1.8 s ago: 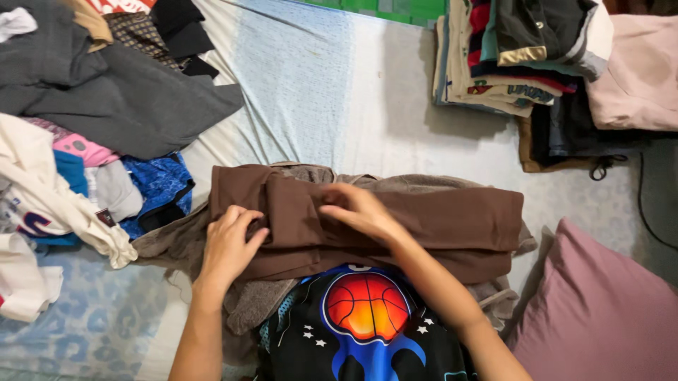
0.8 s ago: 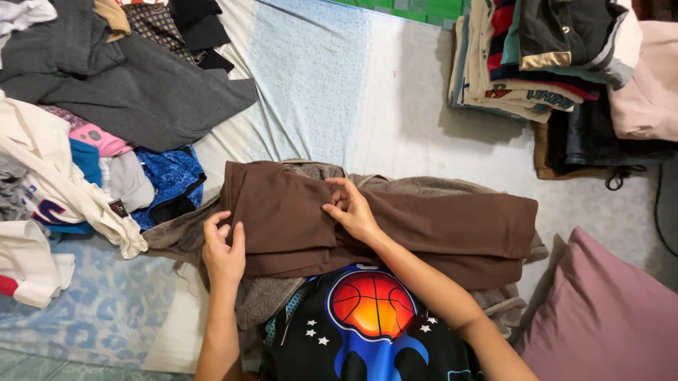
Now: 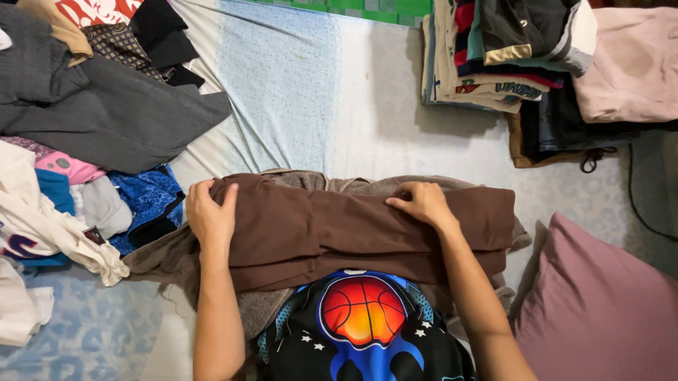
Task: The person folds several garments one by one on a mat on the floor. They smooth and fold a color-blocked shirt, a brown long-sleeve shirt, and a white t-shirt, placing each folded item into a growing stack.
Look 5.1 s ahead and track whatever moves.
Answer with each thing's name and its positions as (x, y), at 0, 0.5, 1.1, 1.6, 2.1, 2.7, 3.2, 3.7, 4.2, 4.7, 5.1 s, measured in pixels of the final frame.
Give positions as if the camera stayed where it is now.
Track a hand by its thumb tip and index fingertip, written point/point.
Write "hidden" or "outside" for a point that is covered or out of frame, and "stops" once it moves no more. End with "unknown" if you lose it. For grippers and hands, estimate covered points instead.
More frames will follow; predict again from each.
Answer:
brown collared shirt: (358, 231) (357, 226) (353, 227) (361, 226) (368, 220) (343, 225) (370, 218) (366, 225) (364, 226) (356, 158) (326, 135)
left hand: (233, 186)/(213, 184) (203, 187)/(190, 187) (292, 235)/(270, 207) (271, 227)/(241, 201) (384, 258)/(371, 214) (402, 278)/(384, 222) (236, 228)/(193, 225) (229, 292)/(225, 296) (231, 267)/(230, 259) (222, 145)/(207, 125) (237, 130)/(212, 135)
right hand: (391, 199)/(401, 194) (424, 172)/(429, 173) (504, 214)/(500, 209) (505, 220)/(505, 209) (535, 190)/(535, 179) (444, 183)/(444, 157) (531, 174)/(528, 145) (516, 184)/(512, 156) (515, 188)/(510, 159) (513, 139)/(520, 110) (447, 131)/(454, 120)

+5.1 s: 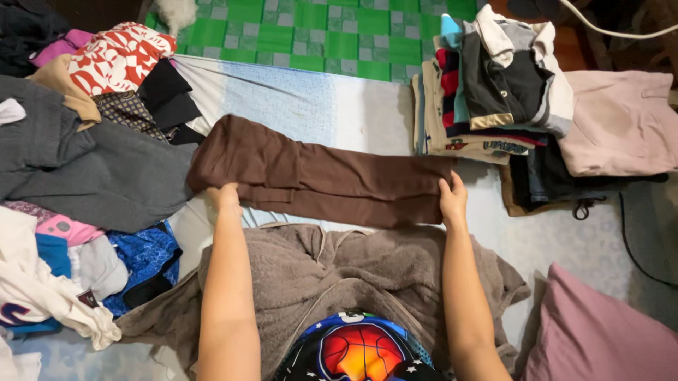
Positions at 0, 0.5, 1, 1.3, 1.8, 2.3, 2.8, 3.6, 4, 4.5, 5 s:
brown collared shirt: (323, 180) (341, 184) (340, 183) (336, 189) (308, 178) (298, 175) (293, 175) (311, 180) (340, 187) (322, 179) (320, 180)
left hand: (236, 176)/(211, 180) (348, 181)/(340, 153) (298, 149)/(273, 127) (294, 149)/(276, 135) (384, 247)/(375, 202) (386, 239)/(383, 225) (354, 203)/(353, 200) (347, 191)/(334, 169) (368, 198)/(373, 184) (333, 200)/(345, 194) (309, 211)/(327, 201)
right hand: (440, 175)/(446, 164) (476, 189)/(480, 179) (475, 197)/(480, 187) (471, 197)/(476, 186) (400, 167)/(411, 147) (317, 176)/(328, 157) (376, 180)/(395, 165) (388, 184)/(389, 179) (396, 176)/(402, 165) (303, 162)/(317, 145) (335, 166)/(336, 147)

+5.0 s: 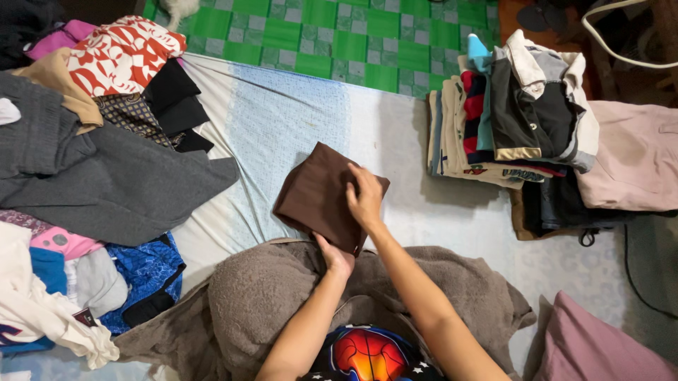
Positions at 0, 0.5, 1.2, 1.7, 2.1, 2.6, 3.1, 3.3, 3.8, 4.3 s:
brown collared shirt: (328, 197) (328, 196) (331, 198) (331, 201) (332, 203) (335, 200) (359, 206) (352, 227) (355, 227) (345, 228)
left hand: (315, 228)/(333, 215) (330, 224)/(336, 223) (292, 200)/(262, 203) (319, 196)/(306, 177) (325, 199)/(299, 179) (324, 195)/(301, 177) (293, 184)/(328, 179) (297, 185)/(314, 190) (324, 202)/(305, 194) (302, 196)/(297, 197)
right hand: (347, 185)/(349, 165) (327, 197)/(334, 171) (344, 221)/(354, 198) (336, 213)/(345, 188) (340, 208)/(355, 185) (350, 204)/(355, 189) (363, 221)/(346, 208) (358, 264)/(338, 249) (347, 279)/(338, 253) (369, 237)/(365, 225)

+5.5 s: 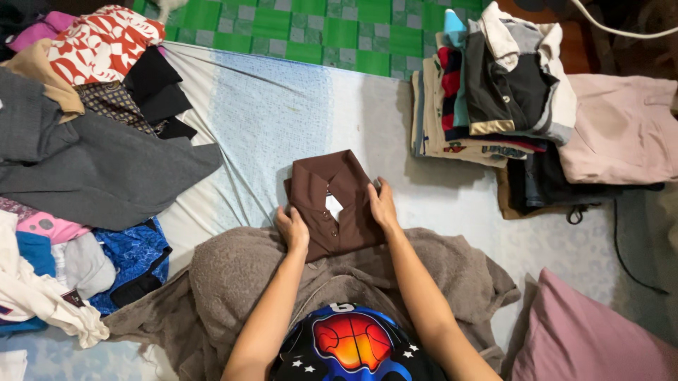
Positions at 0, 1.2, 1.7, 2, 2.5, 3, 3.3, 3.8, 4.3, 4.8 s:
brown collared shirt: (334, 204) (557, 50) (511, 75) (515, 77) (522, 70) stops
white t-shirt with colorful print: outside outside outside outside outside outside outside outside outside (24, 154)
left hand: (292, 203)/(278, 201) (499, 42)/(484, 28) (475, 81)/(452, 64) (479, 73)/(449, 62) (414, 152)/(417, 142) (310, 213)/(309, 203) (209, 207)/(195, 198) (29, 175)/outside outside (202, 181)/(206, 175)
right hand: (368, 183)/(379, 173) (629, 49)/(651, 16) (561, 87)/(566, 71) (561, 89)/(574, 73) (580, 110)/(595, 90) (349, 208)/(345, 195) (275, 264)/(265, 232) (236, 244)/(229, 210) (256, 215)/(257, 190) (262, 214)/(260, 189)

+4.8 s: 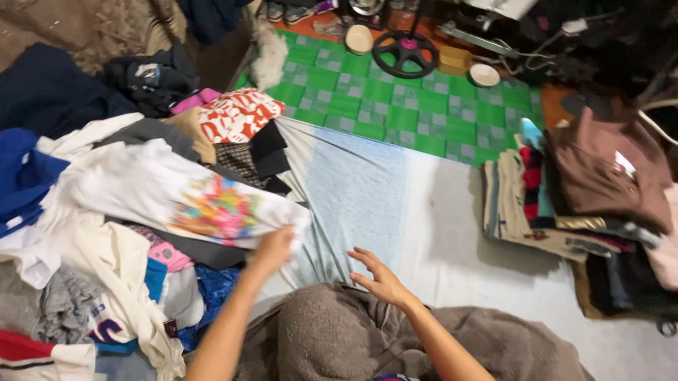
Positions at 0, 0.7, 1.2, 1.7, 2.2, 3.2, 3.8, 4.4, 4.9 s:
white t-shirt with colorful print: (185, 199) (422, 295) (484, 296) (552, 244) (529, 339) (485, 314) (529, 320) (444, 321) (452, 317)
left hand: (291, 235)/(293, 229) (441, 342)/(443, 286) (358, 238)/(365, 228) (296, 166)/(311, 152) (293, 241)/(299, 251) (279, 226)/(284, 230) (178, 143)/(193, 148) (299, 255)/(300, 243) (275, 334)/(288, 301)
right hand: (351, 277)/(349, 252) (481, 307)/(475, 296) (568, 288)/(565, 282) (631, 259)/(634, 252) outside (663, 298)/(647, 294) outside (567, 318)/(564, 302) (575, 371)/(545, 335)

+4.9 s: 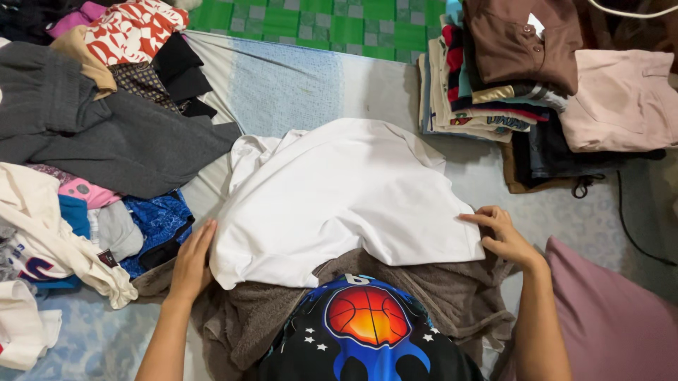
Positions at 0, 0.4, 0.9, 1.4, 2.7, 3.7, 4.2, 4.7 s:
white t-shirt with colorful print: (344, 201) (345, 201) (351, 200) (337, 198) (351, 160) (355, 222) (350, 242) (353, 240)
left hand: (208, 255)/(212, 222) (204, 243)/(210, 220) (180, 195)/(191, 186) (199, 185)/(208, 190) (159, 107)/(165, 104) (156, 259)/(165, 249) (176, 295)/(181, 281) (178, 292)/(181, 277)
right hand: (488, 245)/(463, 219) (484, 226)/(471, 216) (514, 172)/(505, 165) (464, 201)/(461, 205) (570, 136)/(566, 130) (556, 239)/(549, 232) (522, 286)/(515, 282) (521, 294)/(517, 287)

